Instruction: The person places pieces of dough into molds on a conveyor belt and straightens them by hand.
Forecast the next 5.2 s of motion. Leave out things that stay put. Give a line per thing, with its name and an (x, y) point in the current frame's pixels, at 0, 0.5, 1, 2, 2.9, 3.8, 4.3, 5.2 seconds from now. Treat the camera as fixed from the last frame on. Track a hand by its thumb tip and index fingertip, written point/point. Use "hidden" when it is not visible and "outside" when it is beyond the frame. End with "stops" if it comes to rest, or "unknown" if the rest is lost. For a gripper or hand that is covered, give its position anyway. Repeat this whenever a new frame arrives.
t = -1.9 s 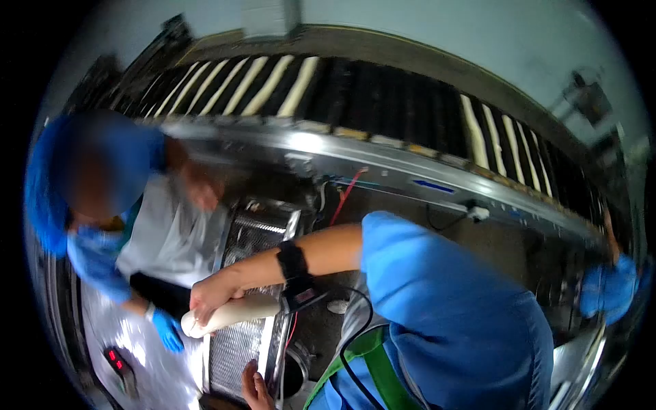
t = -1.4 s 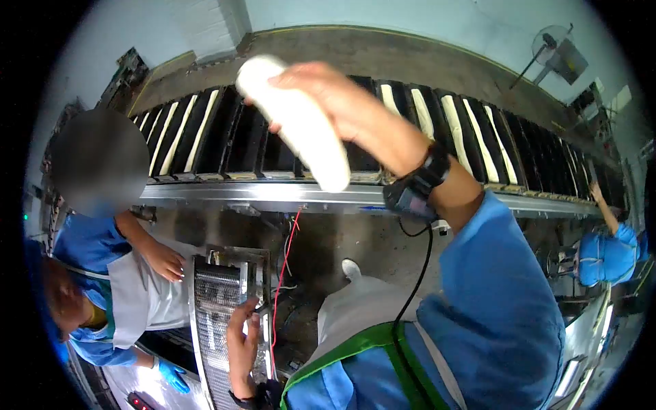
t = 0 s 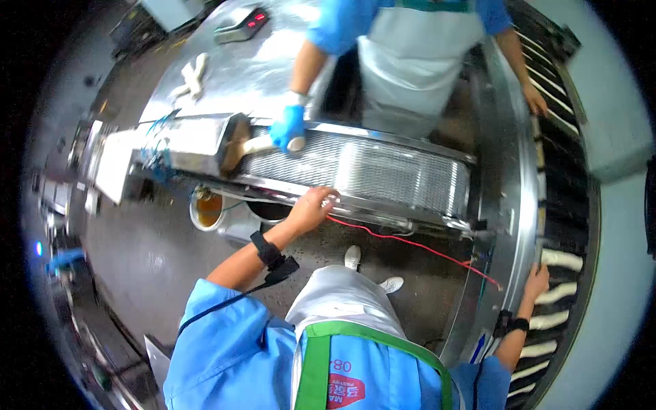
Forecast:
long pale dough roll: hidden hidden hidden (255, 158) (600, 216) (567, 262) (566, 276) (566, 276)
left hand: (331, 204)/(336, 193) (272, 192)/(266, 180) (273, 185)/(261, 177) (270, 155)/(259, 148) (600, 248)/(600, 232) (552, 274)/(558, 268) (438, 238)/(437, 225) (345, 227)/(340, 221)
right hand: (537, 264)/(542, 264) (536, 272)/(542, 272) (534, 285)/(540, 285) (531, 291)/(539, 291) (533, 303)/(535, 302) (534, 304)/(538, 302) (535, 294)/(540, 293) (539, 293)/(545, 293)

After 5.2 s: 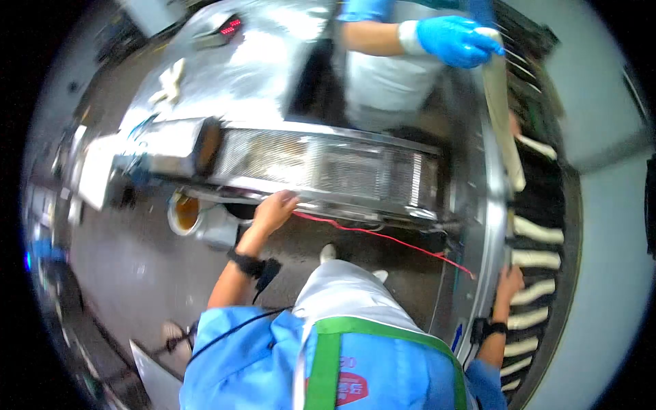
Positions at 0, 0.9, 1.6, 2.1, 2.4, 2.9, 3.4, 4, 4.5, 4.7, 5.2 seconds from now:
long pale dough roll: hidden hidden (229, 142) (268, 142) (534, 127) (556, 242) stops
left hand: (295, 201)/(291, 197) (245, 163)/(235, 163) (238, 142)/(239, 136) (232, 146)/(234, 134) (444, 91)/(433, 79) (531, 195)/(545, 188) (525, 233)/(528, 231) (410, 357)/(424, 344) (255, 364)/(258, 350) (233, 345)/(237, 331) (212, 341)/(215, 329)
right hand: (504, 266)/(511, 266) (500, 289)/(508, 289) (497, 295)/(504, 295) (497, 294)/(501, 296) (497, 296)/(501, 296) (503, 298)/(505, 299) (500, 304)/(511, 297) (474, 361)/(488, 352) (417, 368)/(431, 359) (399, 376)/(413, 367) (371, 384)/(384, 376)

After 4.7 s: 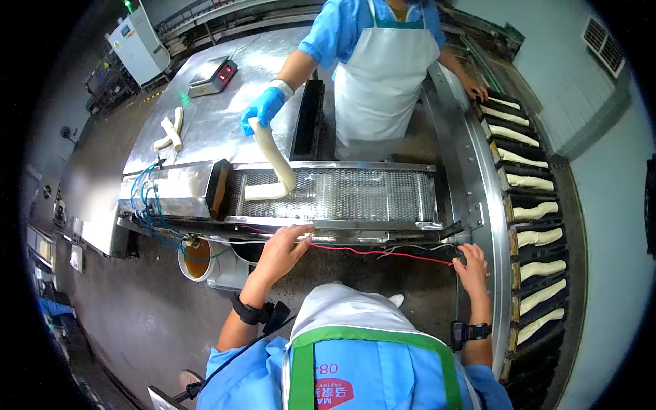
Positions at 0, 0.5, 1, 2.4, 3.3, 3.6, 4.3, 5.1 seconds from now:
long pale dough roll: hidden hidden hidden (263, 236) outside (556, 355) (574, 338) (574, 338)
left hand: (309, 240)/(310, 228) (283, 267)/(285, 255) (277, 262)/(272, 245) (249, 339)/(249, 327) (425, 396)/(434, 379) (466, 394)/(473, 383) (498, 394)/(502, 383) (349, 337)/(350, 322)
right hand: (455, 262)/(462, 248) (436, 285)/(443, 271) (434, 288)/(440, 274) (254, 238)/(253, 228) outside/(563, 401) (554, 346)/(552, 345) (538, 367)/(542, 364) (535, 363)/(543, 359)

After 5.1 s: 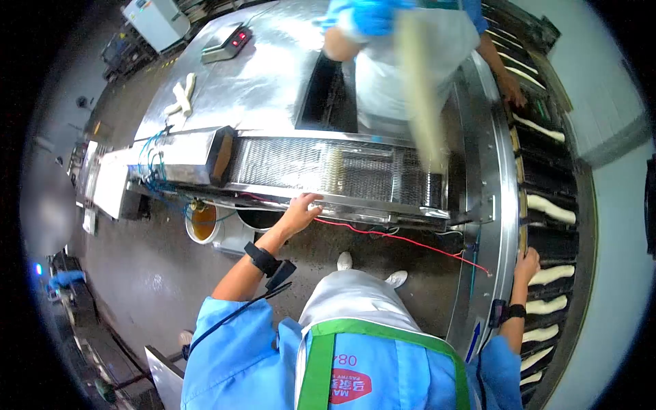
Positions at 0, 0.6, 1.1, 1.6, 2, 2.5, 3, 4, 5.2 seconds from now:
long pale dough roll: hidden hidden hidden (232, 152) (242, 157) (350, 104) (592, 252) (567, 273) (568, 283)
left hand: (320, 209)/(321, 199) (254, 177)/(240, 172) (252, 162)/(241, 165) (246, 155)/(234, 166) (242, 153)/(237, 162) (309, 113)/(316, 97) (581, 254)/(578, 246) (537, 270)/(546, 270) (283, 311)/(289, 297)
right hand: (521, 252)/(529, 249) (524, 268)/(532, 268) (525, 277)/(532, 281) (525, 280)/(531, 283) (522, 279)/(529, 279) (524, 278)/(529, 279) (521, 282)/(528, 279) (525, 286)/(528, 280) (525, 282)/(529, 275)

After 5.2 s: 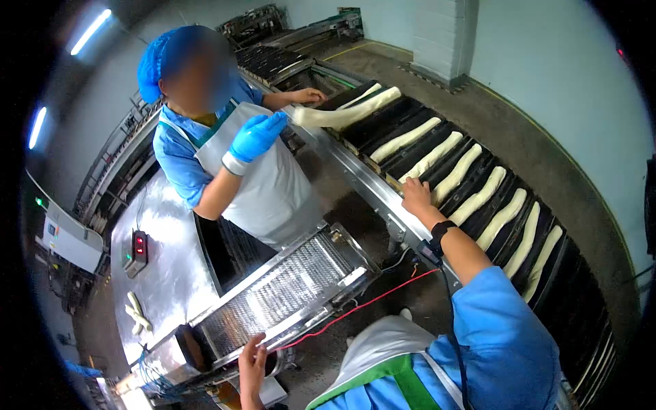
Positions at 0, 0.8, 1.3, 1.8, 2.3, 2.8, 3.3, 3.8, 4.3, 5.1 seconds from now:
long pale dough roll: hidden hidden (194, 362) (194, 362) (194, 362) (202, 363) (194, 380) outside outside (164, 382)
left hand: (263, 345)/(262, 337) (259, 384)/(258, 374) (250, 390)/(252, 382) (224, 398)/(226, 391) (228, 403)/(228, 394) (194, 377)/(184, 367) (171, 390)/(170, 378) unknown
right hand: (408, 195)/(406, 189) (391, 206)/(396, 187) (367, 293)/(367, 256) (367, 386)/(371, 365) (368, 399)/(374, 380) outside outside outside outside (176, 401)/(173, 390)

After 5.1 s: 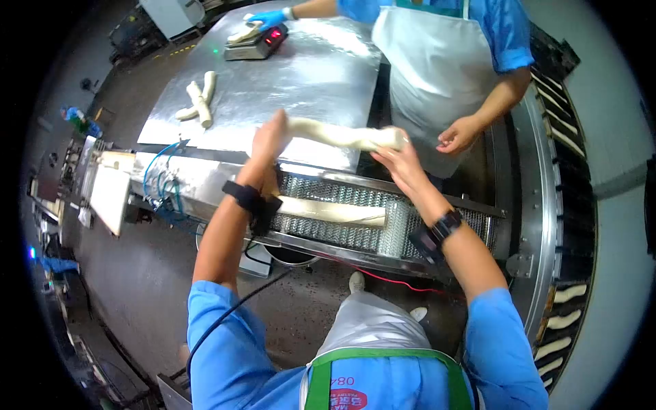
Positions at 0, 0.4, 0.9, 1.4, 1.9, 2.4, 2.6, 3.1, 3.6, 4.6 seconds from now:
long pale dough roll: (338, 134) (293, 124) (293, 124) (293, 124) (293, 124) (293, 124) (293, 124) hidden hidden hidden
long pale dough roll: (328, 211) (346, 215) (520, 278) (616, 320) (546, 373) (544, 371) outside outside stops
long pale dough roll: hidden hidden hidden hidden hidden outside outside (318, 343) outside outside
left hand: (289, 129)/(283, 119) (298, 219)/(306, 201) (473, 254)/(446, 212) (617, 335)/(615, 328) (526, 374)/(538, 370) (517, 380)/(522, 373) outside (279, 331)/(284, 321) outside outside
right hand: (380, 147)/(385, 131) (417, 213)/(414, 199) (532, 333)/(541, 325) (530, 402)/(538, 400) outside outside outside outside outside outside

